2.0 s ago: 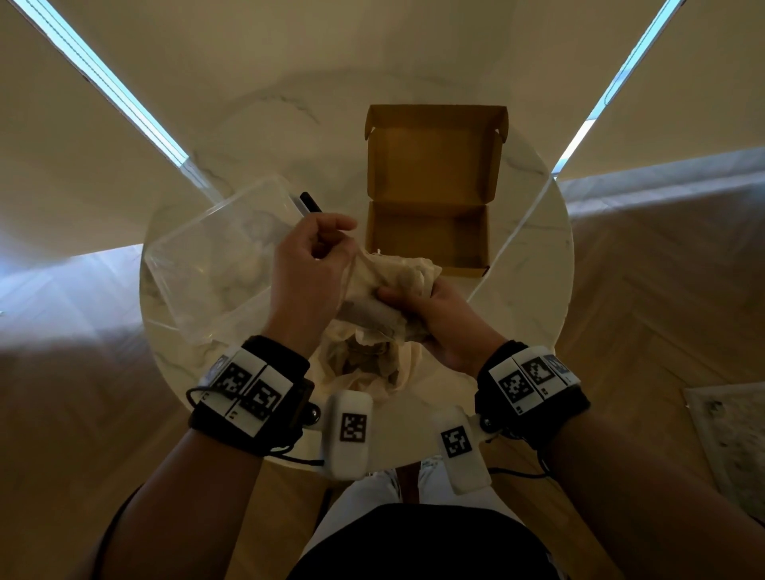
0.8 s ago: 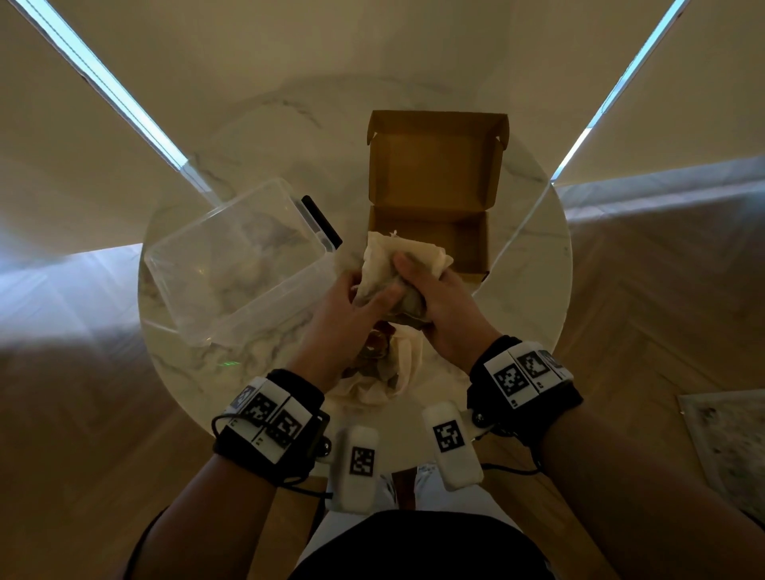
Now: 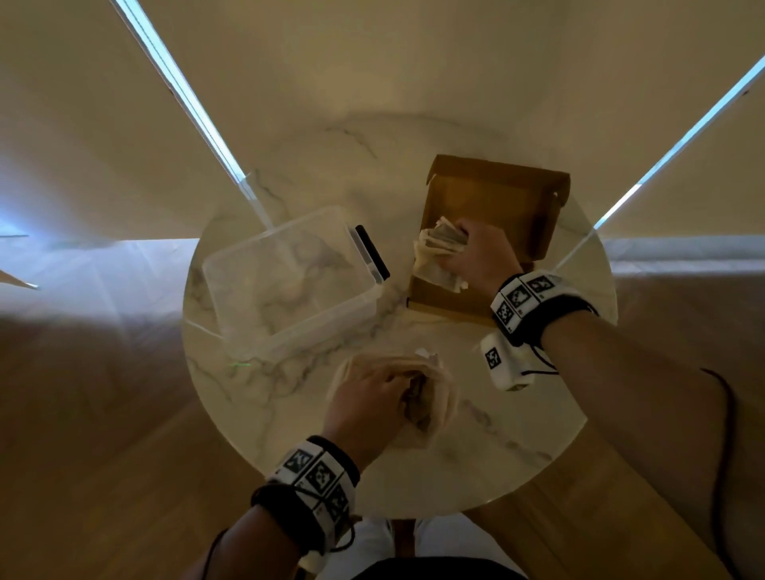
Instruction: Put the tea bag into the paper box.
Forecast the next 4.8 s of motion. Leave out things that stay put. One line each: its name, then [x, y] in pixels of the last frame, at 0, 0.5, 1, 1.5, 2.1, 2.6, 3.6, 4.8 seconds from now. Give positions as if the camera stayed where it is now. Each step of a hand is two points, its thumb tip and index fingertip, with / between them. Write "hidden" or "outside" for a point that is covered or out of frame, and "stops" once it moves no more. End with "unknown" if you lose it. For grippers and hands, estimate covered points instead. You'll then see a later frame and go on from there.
stack of white tea bags: [440, 254] [436, 260] [438, 261] [436, 276] [436, 270] [432, 261] [428, 248] [425, 272]
left hand: [409, 389]/[420, 369] [414, 385]/[415, 387] [411, 385]/[412, 384] [399, 374]/[402, 374] [397, 365]/[397, 366] [397, 356]/[397, 361] [396, 355]/[396, 357] [401, 359]/[399, 364]
right hand: [436, 256]/[449, 245] [440, 256]/[444, 251] [430, 263]/[438, 245] [440, 321]/[442, 318] [436, 292]/[441, 298] [445, 245]/[450, 251] [429, 276]/[439, 221] [426, 292]/[428, 264]

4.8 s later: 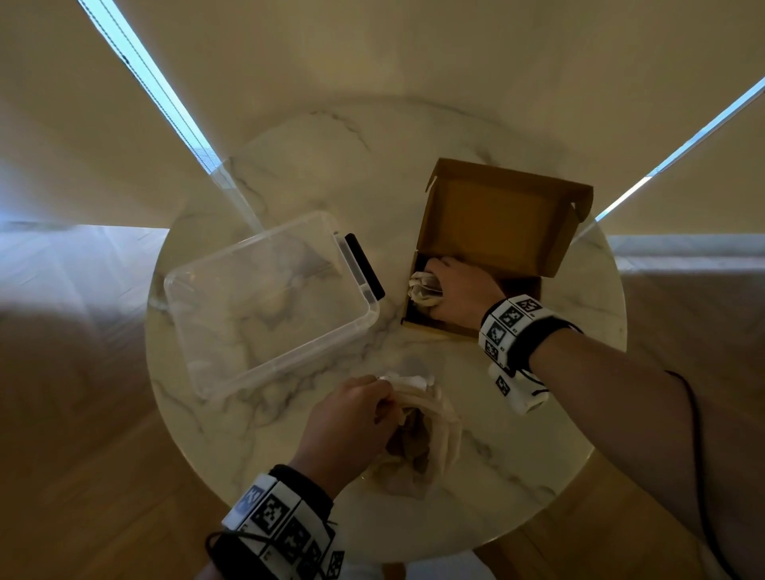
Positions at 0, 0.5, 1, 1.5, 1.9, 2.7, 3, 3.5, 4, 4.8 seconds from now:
stack of white tea bags: [424, 288] [420, 294] [425, 289] [424, 288] [415, 314] [417, 308] [415, 309] [412, 310] [403, 301] [398, 298]
brown paper box: [489, 251] [490, 250] [479, 246] [473, 244] [460, 252] [454, 259] [454, 258] [454, 263] [455, 262] [454, 251]
right hand: [425, 309]/[427, 276] [422, 312]/[422, 275] [422, 307]/[412, 261] [425, 307]/[411, 262] [420, 342]/[403, 296] [432, 345]/[434, 273] [426, 331]/[431, 288] [417, 329]/[431, 281] [394, 328]/[403, 272] [392, 314]/[408, 274]

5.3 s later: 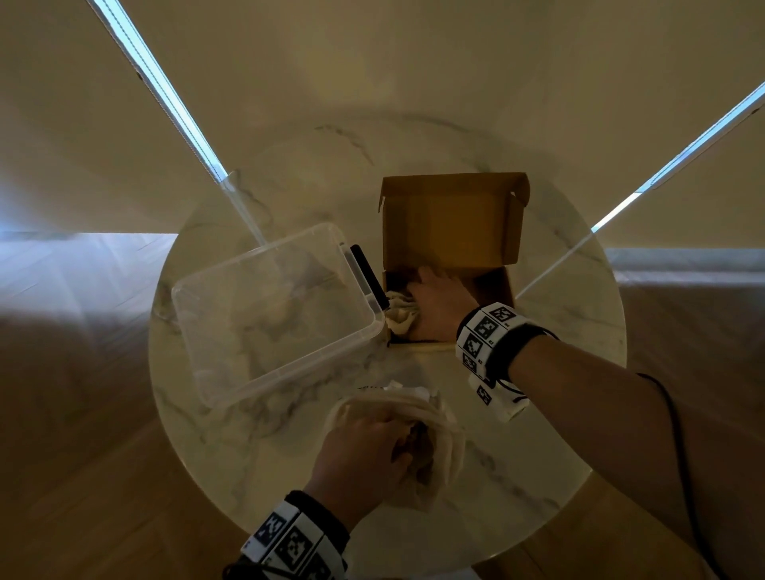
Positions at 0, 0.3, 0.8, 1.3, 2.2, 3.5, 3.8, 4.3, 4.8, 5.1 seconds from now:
stack of white tea bags: [400, 313] [400, 314] [400, 295] [405, 287] [414, 293] [416, 289] [416, 292] [423, 303] stops
brown paper box: [451, 261] [452, 262] [451, 260] [453, 258] [454, 260] [478, 273] stops
white tea bag bundle: hidden hidden hidden hidden hidden hidden hidden hidden [416, 397] [420, 424]
left hand: [413, 437]/[416, 426] [413, 440]/[414, 424] [412, 438]/[418, 415] [412, 436]/[417, 414] [413, 450]/[412, 447] [402, 450]/[401, 444] [401, 453]/[399, 448] [393, 442]/[411, 418] [406, 409]/[405, 401] [415, 408]/[424, 426]
right hand: [396, 329]/[411, 296] [399, 329]/[403, 298] [393, 312]/[400, 281] [404, 287]/[409, 256] [416, 359]/[430, 357] [422, 303]/[433, 294] [420, 304]/[437, 300] [402, 424]/[415, 404] [423, 395]/[431, 404] [422, 410]/[410, 405]

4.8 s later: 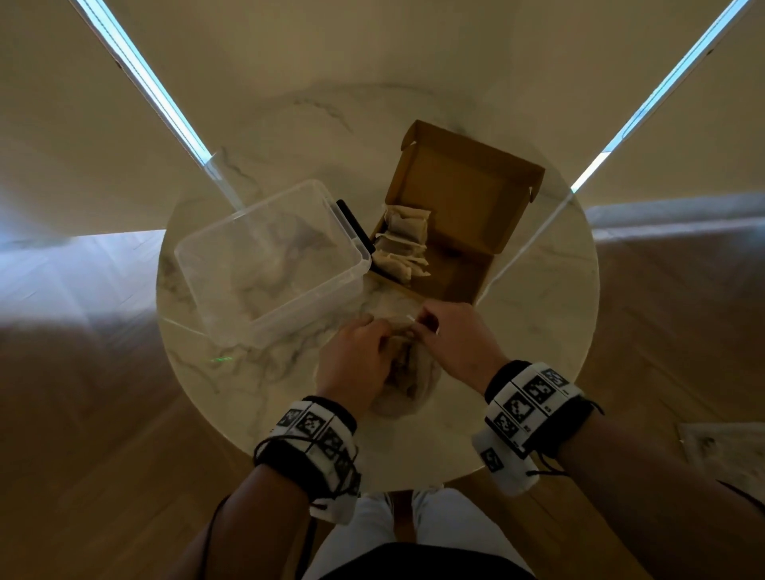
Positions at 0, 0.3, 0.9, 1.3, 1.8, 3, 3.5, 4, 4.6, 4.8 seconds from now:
white tea bag bundle: [404, 324] [404, 328] [441, 290] [428, 313] [453, 317] [433, 363] [446, 366] [440, 369] [461, 344] [465, 347]
left hand: [396, 333]/[395, 329] [399, 313]/[406, 324] [415, 283]/[426, 290] [434, 290]/[421, 294] [408, 276]/[405, 288] [409, 299]/[416, 306] [418, 386]/[433, 381] [404, 374]/[418, 376] [384, 362]/[390, 369] [401, 354]/[399, 341]
right hand: [411, 322]/[419, 330] [405, 317]/[396, 318] [462, 279]/[434, 279] [412, 331]/[405, 304] [449, 299]/[430, 303] [446, 329]/[419, 334] [444, 326]/[418, 332] [449, 323]/[411, 333] [468, 327]/[450, 323] [471, 329]/[451, 323]

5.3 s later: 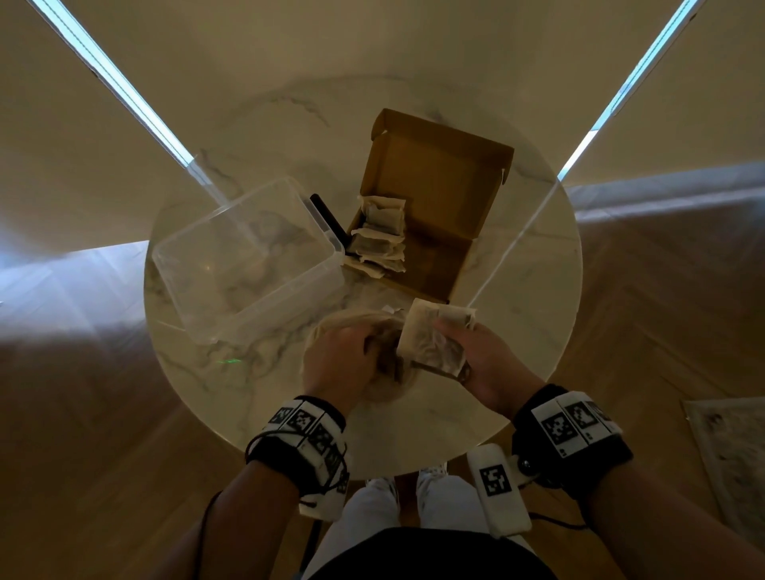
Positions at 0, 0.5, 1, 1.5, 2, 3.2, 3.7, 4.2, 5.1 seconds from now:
white tea bag bundle: [435, 337] [422, 345] [408, 364] [422, 358] [406, 345] [427, 329] [426, 339] [418, 326] [409, 340]
white tea bag: hidden [381, 330] [375, 311] [382, 334] [359, 302] [401, 289] [404, 308] [389, 296] [396, 318]
left hand: [377, 324]/[382, 322] [398, 321]/[400, 319] [364, 286]/[379, 285] [373, 299]/[387, 300] [347, 280]/[358, 289] [425, 317]/[426, 316] [383, 279]/[377, 281] [379, 283]/[372, 284] [400, 298]/[411, 284]
right hand: [437, 320]/[422, 315] [407, 329]/[392, 323] [407, 328]/[388, 344] [411, 313]/[381, 323] [418, 310]/[389, 317] [429, 288]/[396, 294] [433, 276]/[391, 282] [437, 281]/[391, 280] [434, 277]/[379, 291]

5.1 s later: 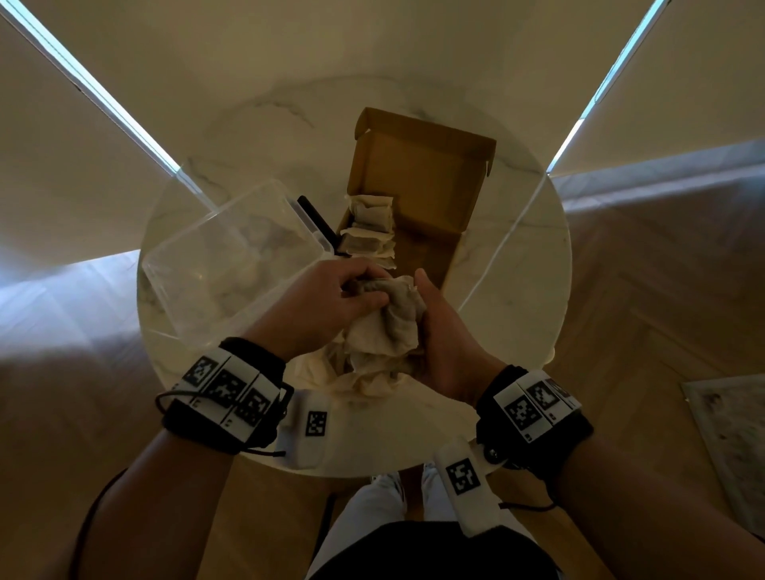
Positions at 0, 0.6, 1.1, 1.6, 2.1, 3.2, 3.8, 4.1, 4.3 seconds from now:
white tea bag bundle: [400, 335] [402, 329] [416, 289] [416, 303] [418, 307] [427, 315] [419, 326] [421, 308] [422, 296]
white tea bag: [386, 315] [400, 323] [416, 282] [416, 295] [415, 301] [427, 310] hidden hidden hidden
white tea bag: hidden hidden hidden hidden hidden hidden [377, 337] [395, 332] [399, 337]
left hand: [388, 294]/[398, 280] [405, 291]/[415, 277] [399, 315]/[397, 336] [382, 304]/[372, 299] [405, 340]/[407, 326] [336, 333]/[335, 348] [358, 289]/[369, 303] [389, 302]/[404, 302] [392, 303]/[408, 300]
right hand: [421, 272]/[368, 288] [400, 296]/[374, 293] [418, 274]/[405, 264] [417, 287]/[407, 273] [423, 280]/[396, 277] [432, 290]/[415, 281] [401, 307]/[378, 309] [403, 312]/[382, 295] [404, 295]/[385, 286]

